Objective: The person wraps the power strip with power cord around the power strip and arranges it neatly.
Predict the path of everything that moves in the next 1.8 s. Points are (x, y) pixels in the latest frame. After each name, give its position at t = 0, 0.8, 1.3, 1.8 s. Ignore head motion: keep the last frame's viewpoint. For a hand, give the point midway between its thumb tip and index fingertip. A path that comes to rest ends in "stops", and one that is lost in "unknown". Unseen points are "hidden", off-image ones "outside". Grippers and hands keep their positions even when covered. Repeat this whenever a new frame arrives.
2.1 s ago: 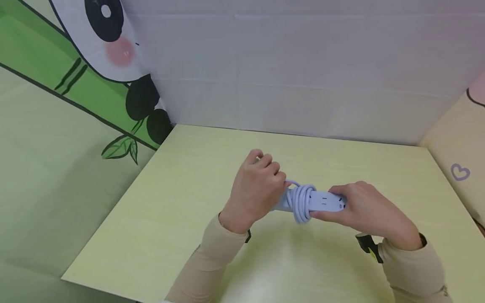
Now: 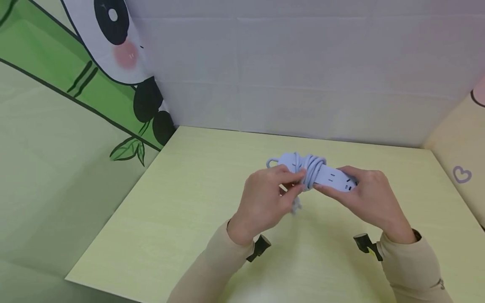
white power strip with cord: (316, 173) (316, 162) (323, 160) (307, 174)
left hand: (297, 183) (295, 174) (299, 177) (286, 188)
right hand: (319, 185) (320, 175) (325, 172) (310, 184)

